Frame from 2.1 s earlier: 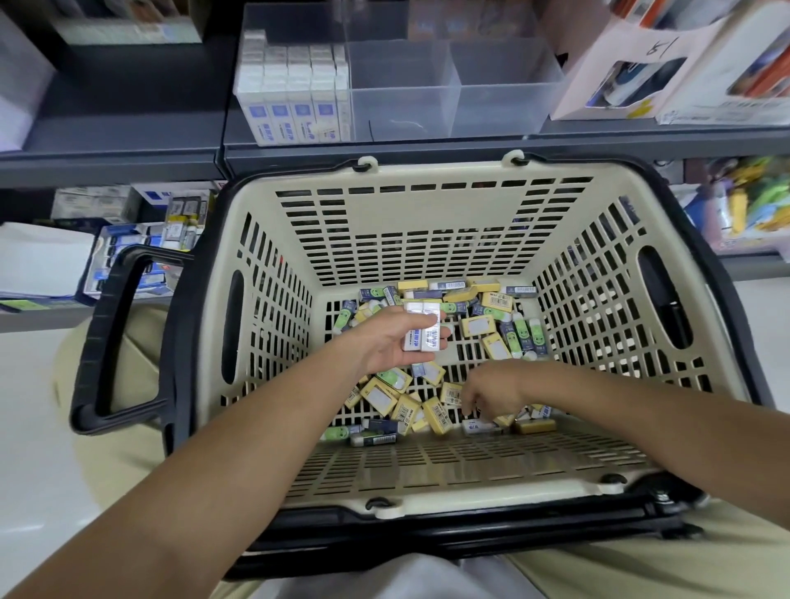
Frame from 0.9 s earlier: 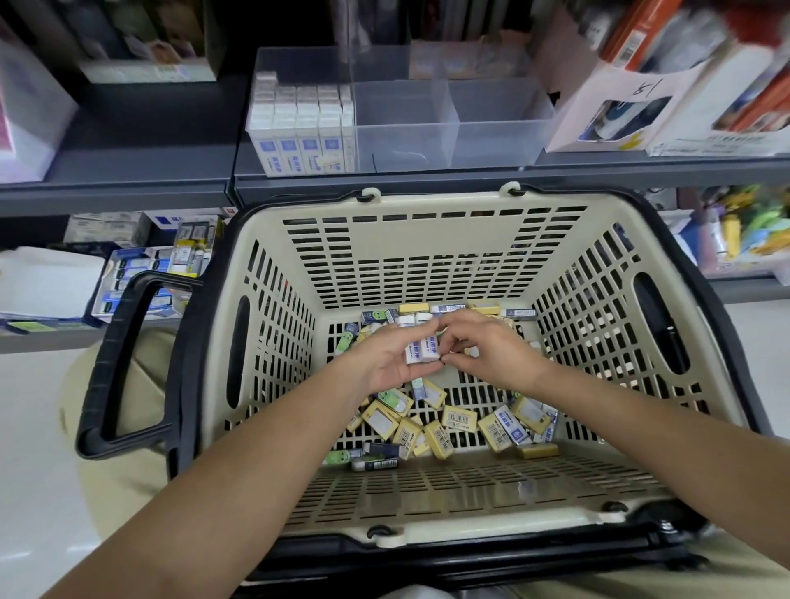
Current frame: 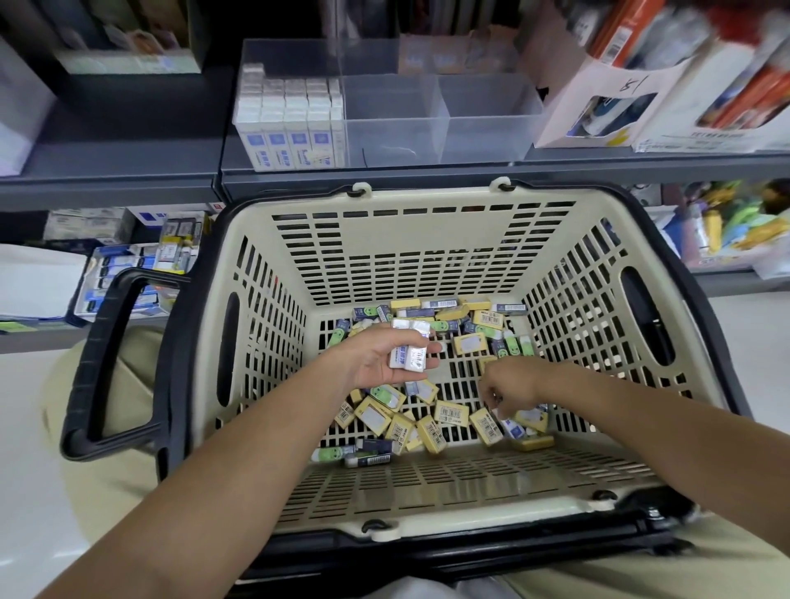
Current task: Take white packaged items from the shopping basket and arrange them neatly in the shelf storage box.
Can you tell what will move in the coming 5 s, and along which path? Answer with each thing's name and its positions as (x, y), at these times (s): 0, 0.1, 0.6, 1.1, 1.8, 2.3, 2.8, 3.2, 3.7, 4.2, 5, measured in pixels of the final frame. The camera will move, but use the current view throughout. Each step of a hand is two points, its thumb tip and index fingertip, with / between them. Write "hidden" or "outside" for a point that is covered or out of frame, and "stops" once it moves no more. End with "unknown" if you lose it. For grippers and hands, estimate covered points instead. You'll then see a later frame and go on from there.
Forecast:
white eraser with blue label: hidden hidden hidden hidden (497, 408) (497, 408) (497, 408) (497, 408) (497, 408) (480, 387) (418, 232)
bunch of white erasers: (409, 347) (407, 346) (409, 333) (403, 331) (412, 336) (413, 337) (410, 340) (409, 343) (407, 345) (408, 352) (363, 233)
white eraser with blue label: (511, 426) (511, 426) (439, 312) (408, 337) hidden hidden hidden hidden hidden hidden hidden
left hand: (432, 345)/(432, 336) (430, 342)/(432, 335) (425, 323)/(432, 317) (424, 321)/(424, 320) (431, 324)/(431, 320) (431, 325)/(431, 320) (429, 330)/(426, 321) (429, 335)/(425, 323) (427, 337)/(423, 327) (433, 351)/(425, 336) (398, 225)/(398, 207)
right hand: (499, 414)/(493, 405) (499, 411)/(493, 402) (454, 319)/(450, 318) (476, 339)/(476, 342) (532, 387)/(530, 385) (477, 403)/(496, 389) (499, 387)/(515, 383) (490, 404)/(517, 395) (476, 400)/(499, 395) (473, 369)/(474, 370) (439, 231)/(435, 225)

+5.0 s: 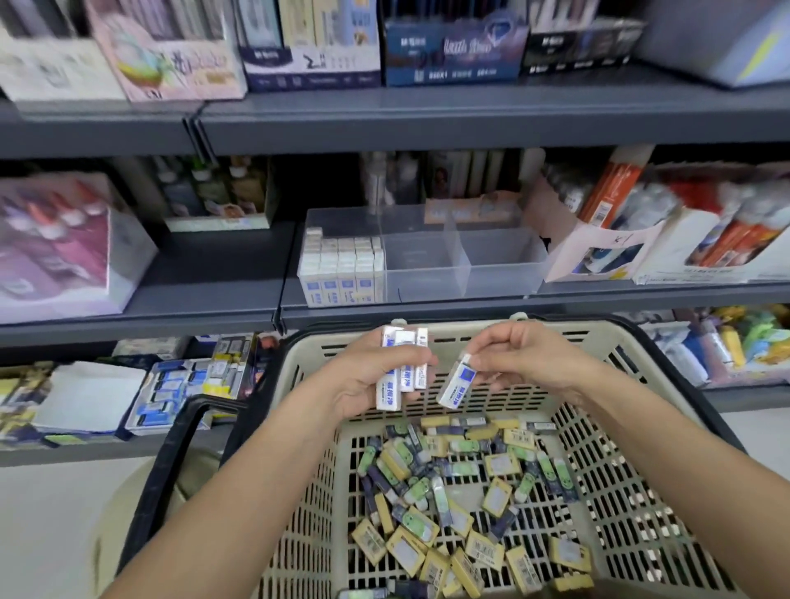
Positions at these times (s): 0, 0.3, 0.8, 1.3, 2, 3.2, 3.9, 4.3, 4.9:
white eraser with blue label: (457, 383) (404, 304) (317, 197) (299, 219) hidden hidden hidden hidden hidden
bunch of white erasers: (401, 366) (350, 315) (304, 291) (300, 288) (297, 294) (290, 288) (298, 292) (284, 291) (289, 288)
white eraser with blue label: hidden hidden hidden hidden (325, 269) (321, 227) hidden hidden hidden
white eraser with blue label: hidden hidden hidden hidden hidden hidden (310, 271) (332, 237) (319, 220)
left hand: (432, 360)/(431, 342) (373, 296)/(366, 282) (324, 279)/(307, 262) (322, 276)/(305, 258) (329, 287)/(311, 265) (317, 278)/(298, 265) (323, 279)/(312, 270) (305, 270)/(295, 273) (308, 273)/(298, 271)
right hand: (469, 365)/(465, 359) (428, 294)/(429, 291) (342, 198)/(341, 206) (319, 222)/(318, 227) (322, 254)/(315, 251) (327, 216)/(319, 220) (312, 261)/(312, 266) (339, 216)/(334, 212) (327, 211)/(323, 211)

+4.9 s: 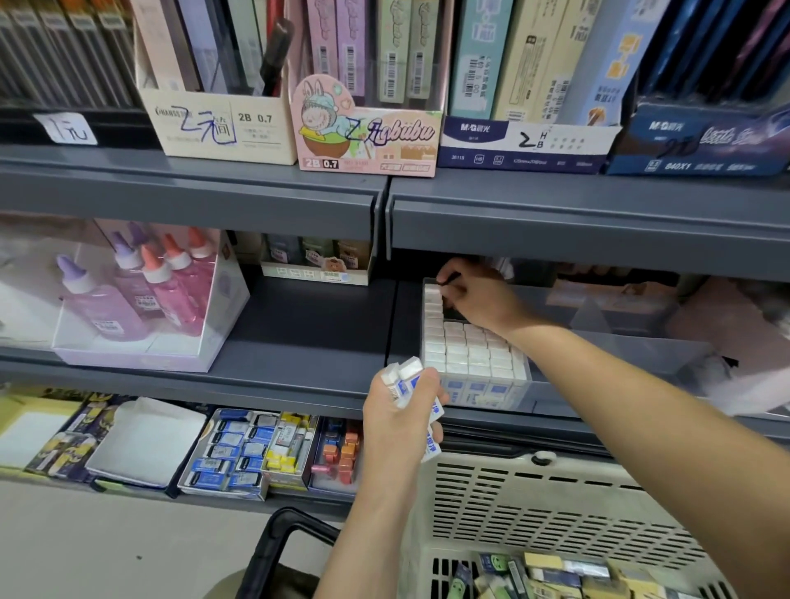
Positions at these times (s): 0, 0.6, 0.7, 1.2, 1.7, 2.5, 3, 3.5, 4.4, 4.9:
bunch of white erasers: (410, 385) (417, 396) (411, 396) (404, 387) (401, 385) (437, 448) (429, 396) (417, 363) (462, 324) (452, 315)
white eraser with blue label: (412, 374) (444, 388) (450, 375) (449, 267) (435, 285) hidden hidden hidden hidden hidden
white eraser with blue label: hidden hidden hidden hidden hidden (422, 388) (465, 369) (462, 307) hidden hidden
left hand: (437, 372)/(421, 364) (445, 374)/(452, 376) (435, 367)/(443, 371) (431, 370)/(431, 378) (430, 370)/(431, 377) (389, 357)/(458, 382) (419, 365)/(437, 362) (415, 352)/(413, 337) (438, 364)/(422, 337) (440, 373)/(426, 343)
right hand: (445, 282)/(439, 280) (439, 358)/(435, 361) (451, 352)/(450, 352) (462, 256)/(471, 272) (445, 274)/(439, 272) (424, 415)/(434, 392) (467, 350)/(472, 342) (465, 300)/(463, 301) (466, 300)/(469, 300) (460, 300)/(447, 305)

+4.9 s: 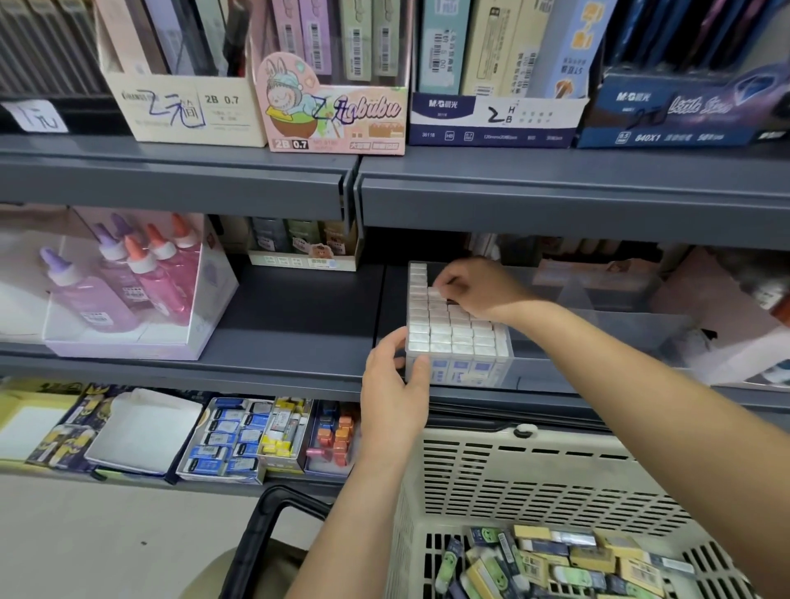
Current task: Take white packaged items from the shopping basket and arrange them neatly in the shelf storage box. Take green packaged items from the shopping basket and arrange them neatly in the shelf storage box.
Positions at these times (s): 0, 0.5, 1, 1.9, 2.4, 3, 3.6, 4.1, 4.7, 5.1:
green and navy eraser: hidden hidden hidden hidden hidden hidden hidden (521, 592) (518, 583) (557, 552)
green and navy eraser: hidden hidden hidden hidden hidden hidden (519, 586) (495, 589) (475, 542) (531, 527)
left hand: (424, 353)/(411, 324) (425, 357)/(405, 324) (543, 543)/(536, 522) outside/(495, 588) outside/(482, 551) (486, 597)/(482, 582) (511, 576)/(503, 564) (504, 559)/(496, 554) (501, 560)/(494, 553) (557, 538)/(552, 531)
right hand: (445, 281)/(433, 287) (486, 290)/(470, 277) (584, 595)/(572, 584) outside/(606, 549) outside/(584, 572) outside outside/(531, 580) (537, 594)/(543, 580) (538, 588)/(542, 596) (558, 552)/(560, 546)

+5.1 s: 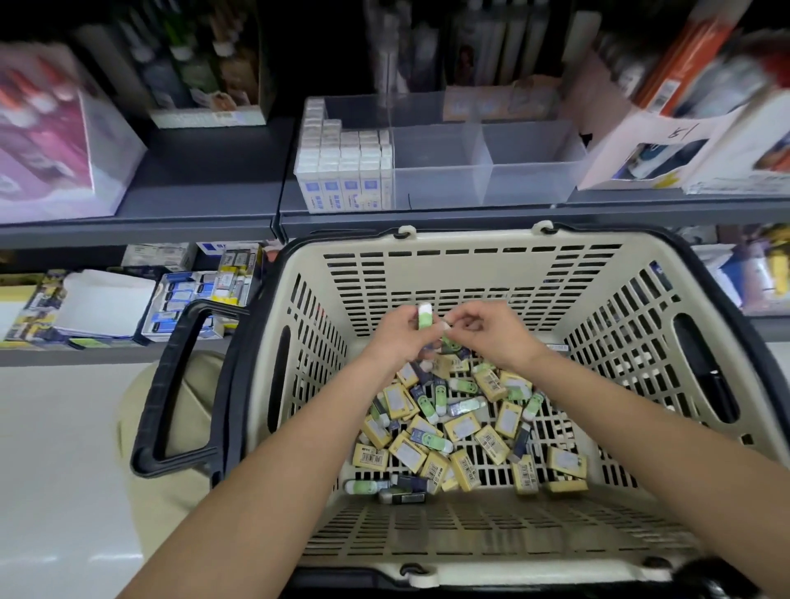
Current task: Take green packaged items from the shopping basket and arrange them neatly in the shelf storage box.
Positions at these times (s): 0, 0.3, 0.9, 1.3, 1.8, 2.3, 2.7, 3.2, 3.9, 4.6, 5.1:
green and navy eraser: (444, 333) (444, 246) (401, 177) stops
green and navy eraser: (425, 319) (418, 233) (363, 176) (374, 180) (412, 119) (405, 167) hidden hidden hidden hidden hidden
left hand: (444, 322)/(441, 320) (421, 241)/(429, 235) (370, 187)/(367, 166) (377, 187)/(372, 169) (335, 175)/(309, 151) (333, 188)/(308, 161) (380, 227)/(376, 200) (412, 368)/(408, 348) (412, 380)/(411, 358) (424, 356)/(415, 347) (422, 359)/(405, 354)
right hand: (444, 332)/(445, 327) (444, 253)/(445, 242) (399, 161)/(399, 164) (398, 139)/(394, 152) (412, 112)/(416, 115) (413, 153)/(402, 163) (452, 150)/(428, 150) (477, 386)/(471, 354) (463, 400)/(461, 360) (460, 421)/(455, 394) (473, 441)/(461, 402)

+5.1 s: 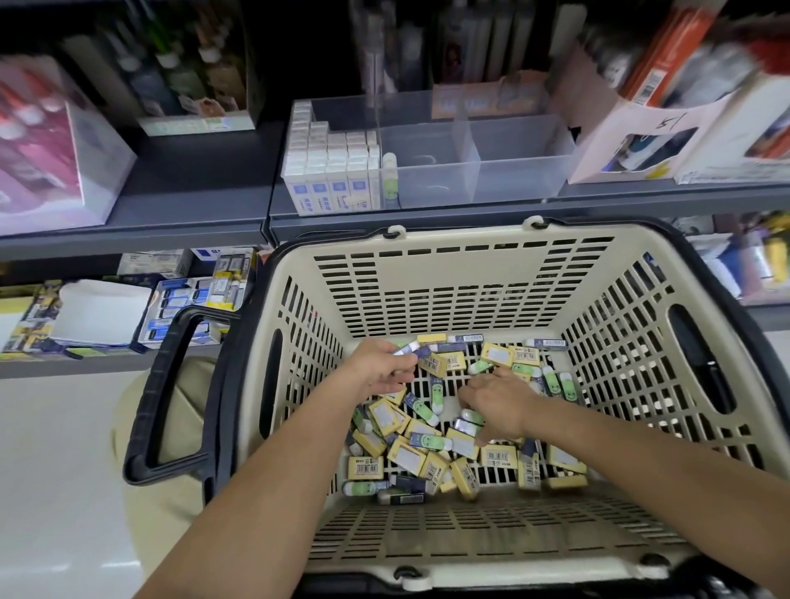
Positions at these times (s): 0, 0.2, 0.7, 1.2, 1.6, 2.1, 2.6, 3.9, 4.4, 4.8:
green and navy eraser: (472, 416) (469, 429) (472, 366) (479, 286) (443, 153) (390, 139) (390, 152) hidden hidden hidden
bunch of green and navy erasers: (409, 350) (406, 354) (426, 354) (445, 286) (364, 174) (342, 171) (343, 172) (341, 173) (344, 173) (355, 174)
green and navy eraser: hidden hidden hidden hidden (384, 166) (358, 168) (358, 167) (404, 126) (396, 155) hidden
left hand: (418, 359)/(401, 354) (416, 363)/(398, 355) (436, 363)/(429, 357) (458, 300)/(467, 288) (376, 181)/(375, 173) (354, 175)/(354, 164) (356, 174)/(354, 162) (357, 172)/(357, 162) (361, 173)/(363, 166) (369, 174)/(370, 162)
right hand: (471, 439)/(459, 401) (480, 443)/(447, 411) (462, 376)/(463, 364) (465, 297)/(468, 275) (452, 156)/(439, 138) (390, 130)/(389, 130) (399, 136)/(389, 147) (404, 134)/(398, 129) (407, 160)/(395, 171) (377, 162)/(361, 145)

